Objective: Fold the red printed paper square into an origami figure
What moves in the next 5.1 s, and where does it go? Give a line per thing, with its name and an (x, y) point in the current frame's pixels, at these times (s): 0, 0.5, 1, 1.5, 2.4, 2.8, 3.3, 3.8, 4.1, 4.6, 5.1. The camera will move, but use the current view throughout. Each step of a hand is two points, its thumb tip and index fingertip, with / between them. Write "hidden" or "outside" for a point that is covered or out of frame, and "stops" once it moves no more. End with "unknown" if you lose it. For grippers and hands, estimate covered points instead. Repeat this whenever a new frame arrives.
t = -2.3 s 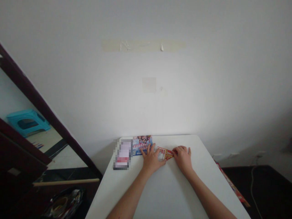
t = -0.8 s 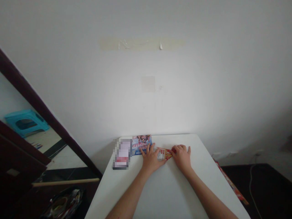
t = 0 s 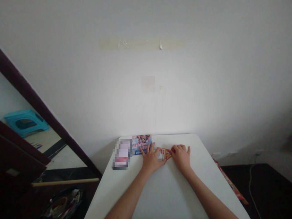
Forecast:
left hand: (166, 160)/(161, 150) (167, 160)/(167, 152) stops
right hand: (171, 150)/(173, 151) (172, 149)/(172, 150) (172, 150)/(172, 150) (172, 149)/(172, 150) (171, 150)/(172, 150) (169, 155)/(172, 149) (169, 155)/(173, 148) (172, 153)/(174, 146) (175, 152)/(175, 146) (176, 151)/(175, 146) (178, 150)/(175, 144)

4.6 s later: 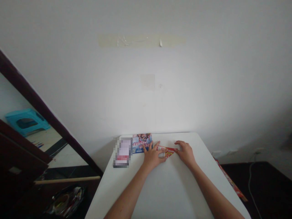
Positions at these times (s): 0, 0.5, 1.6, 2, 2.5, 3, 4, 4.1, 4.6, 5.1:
right hand: (176, 149)/(175, 144) (178, 148)/(175, 143) (178, 145)/(177, 145) (176, 148)/(175, 147) (174, 151)/(173, 151) (174, 150)/(173, 150) (176, 145)/(175, 145) stops

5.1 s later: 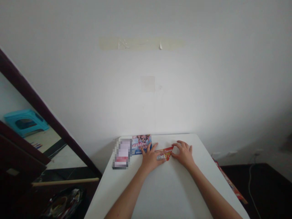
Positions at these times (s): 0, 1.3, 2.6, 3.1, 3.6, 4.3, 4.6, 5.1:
right hand: (172, 153)/(173, 146) (169, 159)/(171, 149) (171, 155)/(171, 155) (172, 150)/(172, 150) (175, 147)/(173, 145) (176, 147)/(175, 146) (175, 147)/(174, 147) (174, 150)/(174, 148)

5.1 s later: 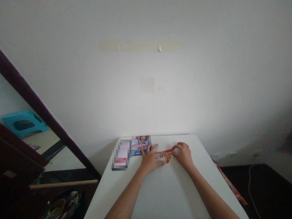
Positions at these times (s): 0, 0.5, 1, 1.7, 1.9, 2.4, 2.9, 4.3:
left hand: (166, 163)/(165, 153) (166, 164)/(165, 154) (166, 164)/(165, 153) (165, 165)/(163, 151) (164, 164)/(162, 152) (163, 159)/(161, 153) (161, 155)/(161, 152) (161, 158)/(158, 152)
right hand: (174, 151)/(173, 149) (172, 157)/(173, 150) (169, 162)/(172, 152) (174, 156)/(170, 151) (175, 155)/(171, 151) (174, 155)/(171, 151) (173, 153)/(171, 152) (171, 158)/(167, 152)

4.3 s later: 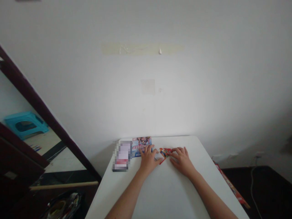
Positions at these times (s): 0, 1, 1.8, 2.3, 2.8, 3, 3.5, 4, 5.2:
right hand: (171, 159)/(168, 154) (170, 162)/(167, 156) (171, 159)/(169, 159) (172, 158)/(169, 157) (173, 157)/(171, 156) (173, 157)/(170, 156) (173, 156)/(171, 157) (173, 155)/(172, 154) (172, 153)/(172, 154)

